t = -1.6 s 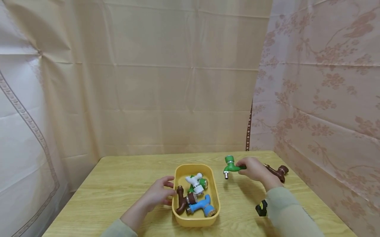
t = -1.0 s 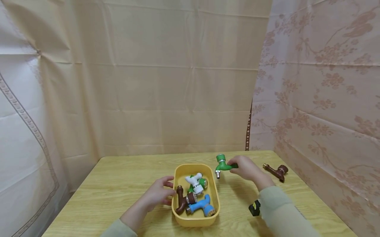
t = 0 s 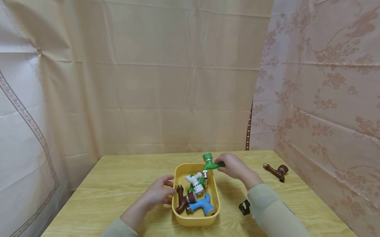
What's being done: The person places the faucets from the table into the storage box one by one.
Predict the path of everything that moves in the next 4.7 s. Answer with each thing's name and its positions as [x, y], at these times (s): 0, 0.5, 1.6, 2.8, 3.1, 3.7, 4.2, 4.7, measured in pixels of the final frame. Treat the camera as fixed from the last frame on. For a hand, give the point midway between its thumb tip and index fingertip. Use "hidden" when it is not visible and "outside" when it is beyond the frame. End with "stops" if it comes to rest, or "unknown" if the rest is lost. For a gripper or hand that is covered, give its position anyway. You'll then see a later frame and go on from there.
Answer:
green plastic faucet: [210, 165] [203, 166] [192, 170] [191, 177] stops
right hand: [217, 167] [209, 168] [198, 171] [198, 169] [202, 164] [217, 154] [229, 150] [238, 149]

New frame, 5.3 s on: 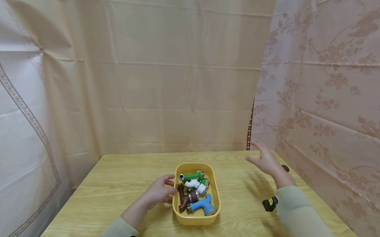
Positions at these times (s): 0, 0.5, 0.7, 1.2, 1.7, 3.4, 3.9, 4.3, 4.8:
brown plastic faucet: [285, 169] [285, 169] [285, 169] [285, 169] [285, 169] [278, 173] [271, 174] [262, 174] [253, 177]
right hand: [249, 150] [255, 150] [257, 152] [262, 155] [267, 161] [277, 178] [269, 178] [263, 179] [256, 182]

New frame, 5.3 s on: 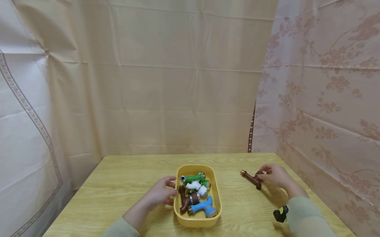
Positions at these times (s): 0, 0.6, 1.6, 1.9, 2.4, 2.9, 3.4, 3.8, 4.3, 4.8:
brown plastic faucet: [254, 179] [254, 179] [253, 178] [253, 179] [253, 178] [253, 179] [250, 175] [246, 172] [241, 169] [233, 166]
right hand: [260, 174] [256, 165] [253, 177] [253, 178] [253, 178] [253, 178] [250, 175] [246, 171] [240, 168] [233, 165]

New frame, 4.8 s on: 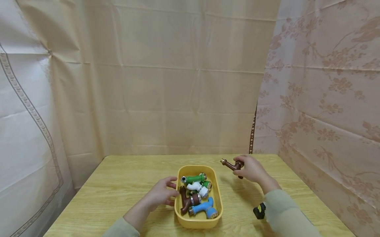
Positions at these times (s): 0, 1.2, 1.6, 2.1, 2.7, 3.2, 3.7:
brown plastic faucet: [234, 167] [220, 172] [215, 175] [208, 182] [205, 187] [206, 192] [206, 193]
right hand: [234, 166] [219, 170] [215, 173] [207, 180] [205, 185] [205, 183] unknown

